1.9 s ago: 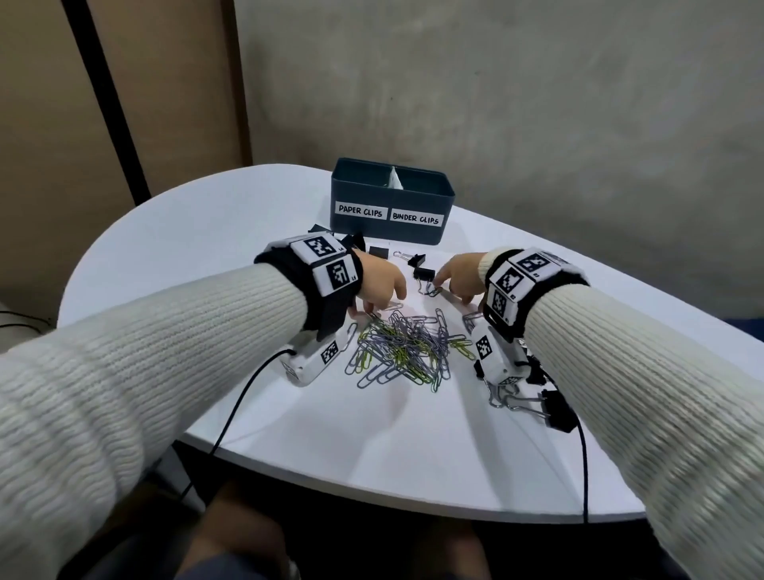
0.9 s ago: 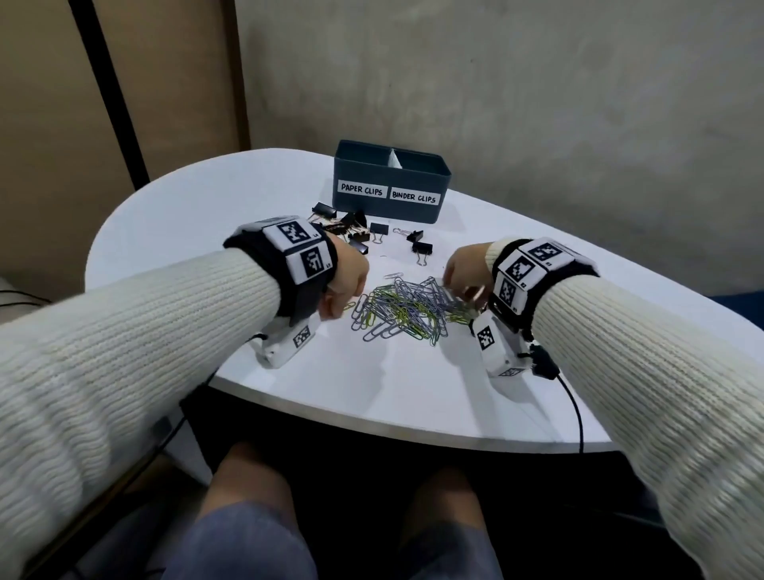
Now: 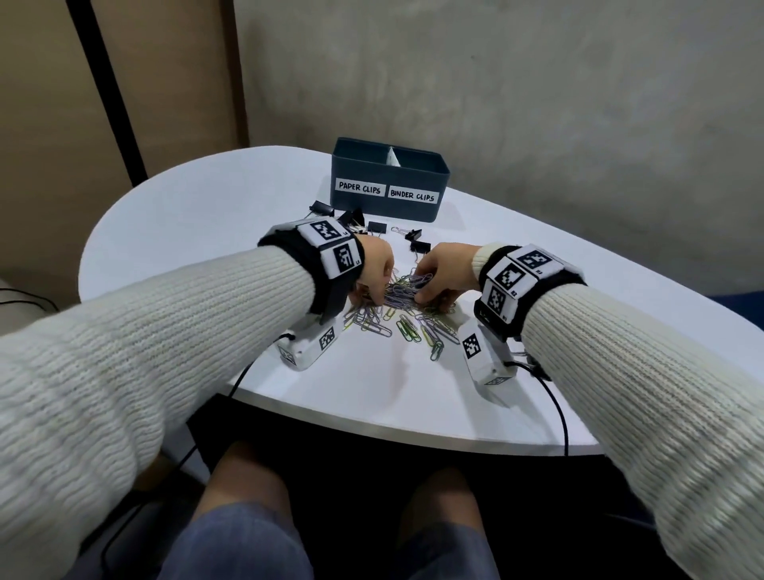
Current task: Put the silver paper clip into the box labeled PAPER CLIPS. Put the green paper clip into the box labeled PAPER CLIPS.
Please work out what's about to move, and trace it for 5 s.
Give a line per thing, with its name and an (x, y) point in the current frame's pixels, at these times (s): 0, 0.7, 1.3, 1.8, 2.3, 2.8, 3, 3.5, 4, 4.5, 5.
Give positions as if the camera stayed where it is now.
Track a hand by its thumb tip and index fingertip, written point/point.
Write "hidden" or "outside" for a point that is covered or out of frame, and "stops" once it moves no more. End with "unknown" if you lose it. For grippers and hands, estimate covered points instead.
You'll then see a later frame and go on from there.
large bunch of silver and green paper clips: (406, 291) (402, 167) (368, 130) hidden hidden hidden hidden hidden hidden hidden hidden
bunch of green and silver paper clips: hidden (399, 323) (399, 323) (399, 323) (399, 323) (401, 318) (396, 314) (393, 289) (380, 146) (373, 152) hidden
left hand: (377, 303)/(380, 289) (379, 173)/(384, 166) (353, 132)/(355, 125) (374, 202)/(376, 201) (362, 293)/(390, 288) (377, 337)/(377, 298) (374, 327)/(370, 316) (377, 293)/(376, 294) (364, 144)/(359, 149) (366, 150)/(356, 150) (368, 234)/(382, 232)
right hand: (414, 301)/(416, 291) (417, 178)/(415, 176) (375, 143)/(374, 142) (408, 186)/(401, 190) (432, 300)/(408, 302) (417, 348)/(406, 303) (407, 334)/(399, 316) (406, 301)/(402, 299) (388, 154)/(387, 151) (372, 155)/(375, 149) (412, 241)/(403, 249)

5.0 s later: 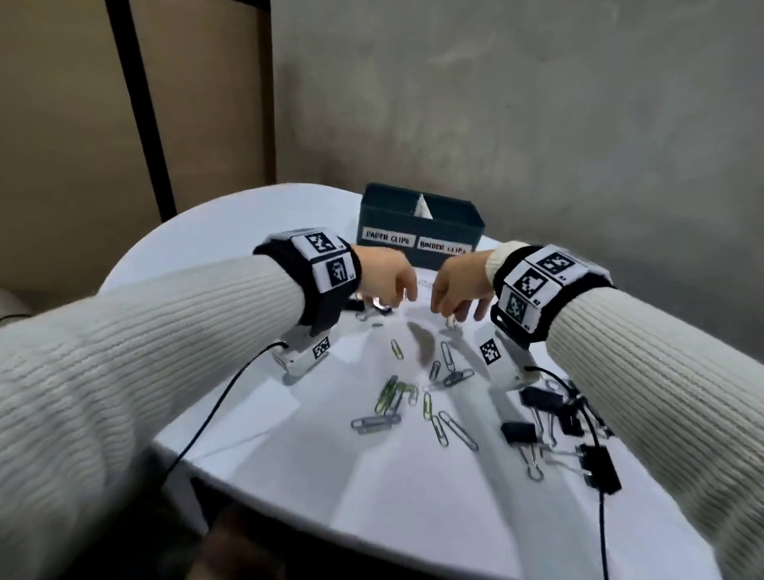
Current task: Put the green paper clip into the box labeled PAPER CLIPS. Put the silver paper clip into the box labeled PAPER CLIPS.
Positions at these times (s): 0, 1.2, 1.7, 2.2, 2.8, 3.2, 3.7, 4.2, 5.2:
few green and silver paper clips: (387, 398) (399, 407) (400, 401) (394, 380) (392, 201) (393, 185) hidden hidden hidden
few silver paper clips: (454, 377) (427, 406) (419, 387) (420, 374) (424, 195) (402, 184) hidden hidden hidden
small bunch of silver paper clips: hidden hidden hidden hidden (443, 372) (443, 372) (443, 372) (443, 372) (421, 414)
left hand: (397, 294)/(412, 290) (385, 426)/(393, 388) (396, 427)/(398, 383) (387, 385)/(394, 378) (385, 196)/(384, 183) (393, 171)/(392, 174) (325, 260)/(339, 262) (331, 265)/(341, 266) (326, 369)/(361, 405)
right hand: (445, 304)/(433, 309) (440, 420)/(430, 405) (428, 399)/(418, 386) (431, 389)/(421, 377) (430, 204)/(429, 193) (407, 188)/(400, 184) (416, 285)/(416, 292) (425, 346)/(433, 350) (424, 387)/(396, 402)

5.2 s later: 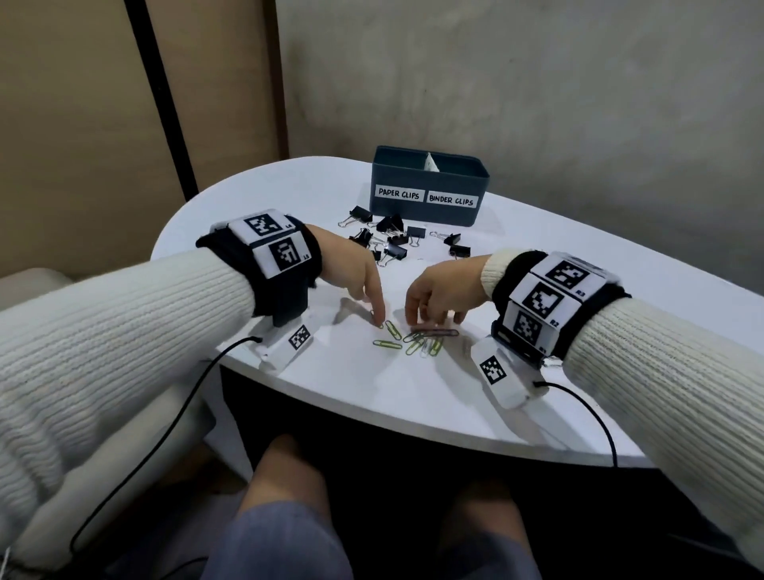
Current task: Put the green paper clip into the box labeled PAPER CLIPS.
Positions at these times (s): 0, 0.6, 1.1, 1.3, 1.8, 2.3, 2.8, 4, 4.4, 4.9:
small bunch of green paper clips: (393, 331) (391, 331) (403, 338) (404, 339) (412, 341) (413, 343) (385, 314) (386, 329) (388, 333) (381, 327)
small bunch of silver paper clips: (434, 332) (432, 332) (418, 336) (419, 337) (445, 345) (447, 347) (419, 346) (409, 344) stops
left hand: (350, 300)/(382, 326) (382, 350)/(392, 318) (392, 339)/(392, 332) (395, 336)/(393, 328) (408, 351)/(412, 329) (407, 342)/(407, 335) (379, 315)/(386, 306) (376, 322)/(382, 318) (367, 328)/(374, 325) (356, 327)/(364, 323)
right hand: (436, 310)/(412, 324) (466, 342)/(437, 321) (426, 342)/(426, 336) (424, 343)/(428, 337) (460, 356)/(455, 349) (458, 359)/(460, 354) (429, 353)/(422, 347) (417, 362)/(424, 360) (418, 363)/(422, 360) (418, 353)/(428, 353)

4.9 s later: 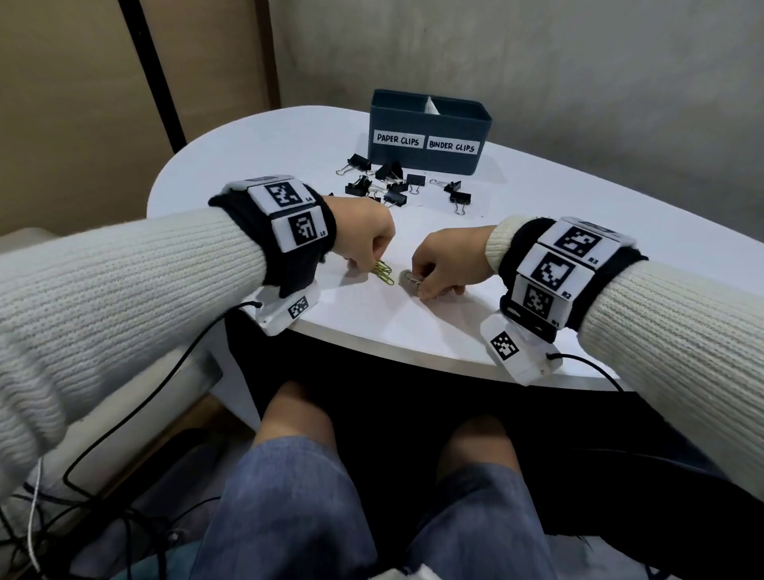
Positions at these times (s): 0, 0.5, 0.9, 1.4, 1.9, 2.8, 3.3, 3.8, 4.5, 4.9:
small bunch of green paper clips: (382, 270) (352, 262) (351, 262) (351, 264) (356, 264) (366, 269) (371, 268) (365, 262) stops
small bunch of silver paper clips: (414, 282) (373, 258) (373, 267) (369, 266) (383, 258) (389, 263) (392, 265) (381, 261) (384, 259) (392, 244)
left hand: (358, 268)/(366, 264) (332, 267)/(340, 255) (330, 267)/(338, 256) (330, 268)/(338, 259) (334, 268)/(343, 259) (345, 274)/(352, 264) (350, 278)/(356, 267) (348, 271)/(355, 256) (353, 257)/(349, 265) (356, 257)/(344, 262)
right hand: (419, 292)/(429, 291) (377, 265)/(385, 269) (374, 278)/(380, 266) (382, 262)/(388, 260) (392, 245)/(388, 252) (381, 264)/(416, 283) (400, 277)/(407, 275) (395, 263)/(404, 266) (394, 264)/(401, 269) (406, 255)/(411, 260)

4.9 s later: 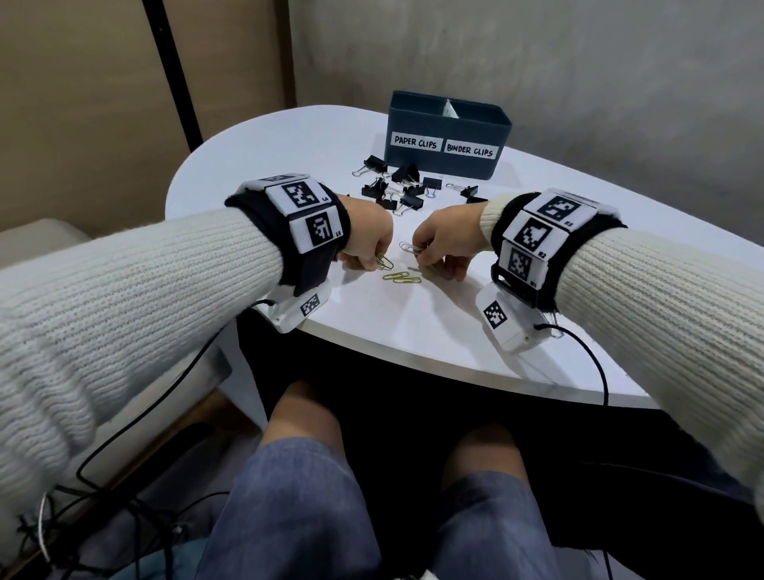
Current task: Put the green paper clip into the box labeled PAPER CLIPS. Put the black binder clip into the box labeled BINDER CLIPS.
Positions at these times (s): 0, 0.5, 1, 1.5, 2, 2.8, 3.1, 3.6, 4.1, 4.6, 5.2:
small bunch of green paper clips: (384, 263) (409, 102) hidden hidden hidden hidden hidden hidden hidden hidden hidden
small bunch of silver paper clips: (408, 249) (439, 80) (430, 102) hidden hidden hidden hidden hidden hidden hidden hidden
pair of green paper clips: (402, 277) (402, 277) (402, 277) (402, 277) (412, 290) hidden hidden hidden hidden hidden hidden
left hand: (371, 260)/(359, 265) (400, 114)/(398, 115) (423, 93)/(411, 97) (408, 267)/(410, 253) (390, 277)/(392, 281) (456, 255)/(472, 259) (529, 248)/(548, 281) (497, 270)/(481, 276) (429, 66)/(434, 62) (418, 83)/(422, 80) (508, 313)/(567, 244)
right hand: (422, 260)/(427, 265) (442, 97)/(442, 105) (440, 103)/(438, 100) (464, 214)/(462, 217) (483, 260)/(481, 261) (543, 234)/(531, 231) (664, 268)/(639, 286) (574, 268)/(563, 273) (472, 79)/(471, 66) (452, 84)/(444, 71) (604, 306)/(589, 270)

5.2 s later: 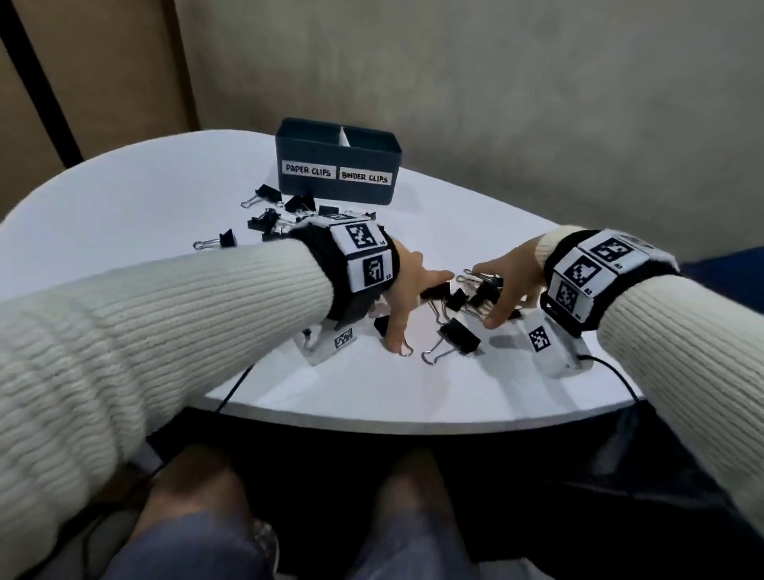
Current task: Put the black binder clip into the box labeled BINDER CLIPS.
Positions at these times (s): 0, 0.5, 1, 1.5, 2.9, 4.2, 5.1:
pair of black binder clips: (412, 306) (403, 297) (337, 276) (343, 220) (345, 140) hidden hidden
bunch of black binder clips: (487, 292) (467, 289) (424, 261) (414, 253) (399, 125) hidden hidden
large black binder clip: (458, 337) (458, 337) (458, 337) (458, 337) (458, 337) (459, 355) (441, 300)
small black binder clip: hidden (415, 304) (415, 304) (415, 304) (415, 304) (415, 304) (403, 295)
left hand: (397, 347)/(453, 269) (387, 323)/(424, 277) (326, 306)/(352, 274) (335, 237)/(363, 214) (344, 167)/(364, 140) (416, 325)/(405, 280) (383, 293)/(404, 271)
right hand: (491, 327)/(480, 290) (476, 316)/(463, 291) (423, 265)/(432, 282) (400, 256)/(405, 260) (384, 112)/(380, 119) (446, 375)/(417, 300) (418, 319)/(424, 294)

